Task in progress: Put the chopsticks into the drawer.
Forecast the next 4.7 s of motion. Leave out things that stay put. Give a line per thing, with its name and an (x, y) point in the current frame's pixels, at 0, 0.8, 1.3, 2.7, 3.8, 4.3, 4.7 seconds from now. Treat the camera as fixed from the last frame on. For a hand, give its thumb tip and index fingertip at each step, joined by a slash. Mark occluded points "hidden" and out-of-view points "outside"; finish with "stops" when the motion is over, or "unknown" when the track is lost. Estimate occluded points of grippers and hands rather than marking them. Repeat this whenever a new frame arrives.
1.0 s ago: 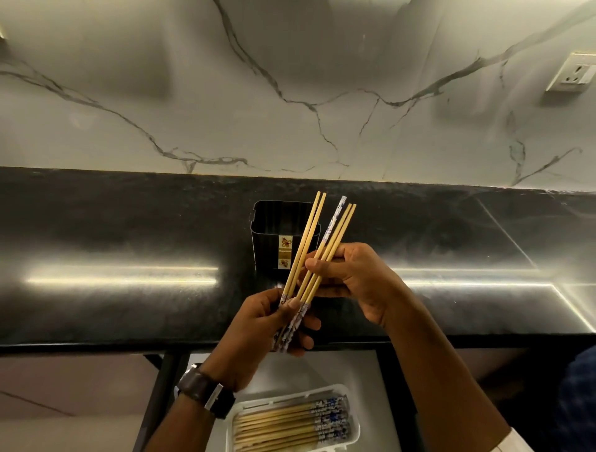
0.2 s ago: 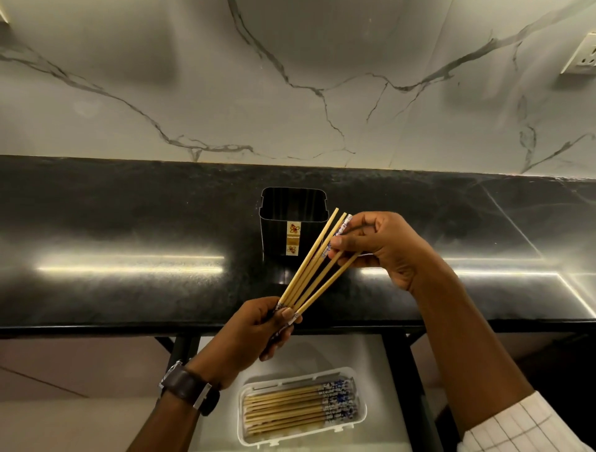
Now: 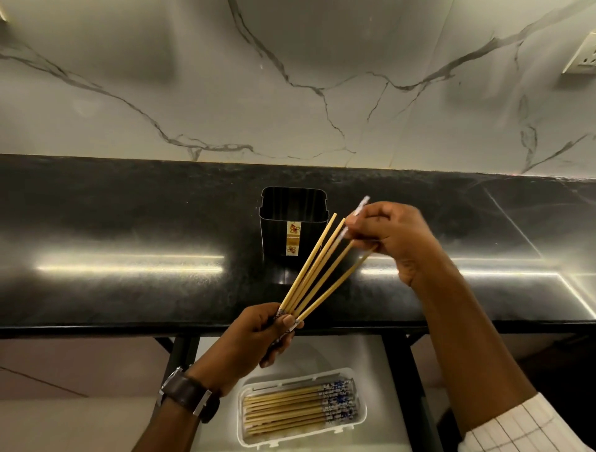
bunch of wooden chopsticks with blue patterned ends: (312, 277) (253, 264) (250, 292) (260, 331) (259, 378) (289, 400) (300, 409)
left hand: (285, 320)/(296, 329) (277, 285)/(280, 272) (274, 313)/(282, 306) (280, 352)/(290, 347) (265, 368)/(274, 372) (252, 381)/(261, 382) (258, 406)/(269, 396)
right hand: (359, 219)/(359, 217) (296, 313)/(300, 304) (304, 333)/(286, 324) (298, 381)/(291, 373) (310, 385)/(301, 383) (335, 412)/(333, 402) (338, 394)/(328, 386)

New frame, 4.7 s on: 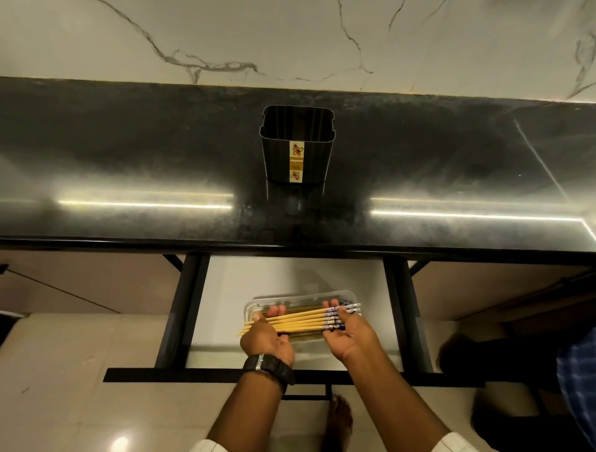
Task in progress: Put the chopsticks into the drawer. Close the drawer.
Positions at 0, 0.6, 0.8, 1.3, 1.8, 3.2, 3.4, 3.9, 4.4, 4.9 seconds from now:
white-lined drawer with black rails: (295, 317) (295, 317) (295, 317) (295, 317) (295, 317) (295, 317) (295, 317) (294, 306) (294, 297) (295, 281)
left hand: (261, 315)/(271, 308) (241, 321)/(254, 311) (243, 326)/(249, 315) (260, 316)/(264, 312) (258, 319)/(268, 326) (266, 369)/(273, 390) (242, 397)/(252, 396) (259, 379)/(253, 363) (272, 366)/(270, 329) (272, 346)/(274, 302)
right hand: (335, 309)/(327, 303) (344, 303)/(335, 302) (329, 302)/(321, 299) (335, 309)/(324, 311) (340, 304)/(328, 305) (335, 338)/(329, 358) (344, 413)/(328, 406) (317, 415)/(317, 363) (302, 377)/(308, 337) (302, 328)/(307, 314)

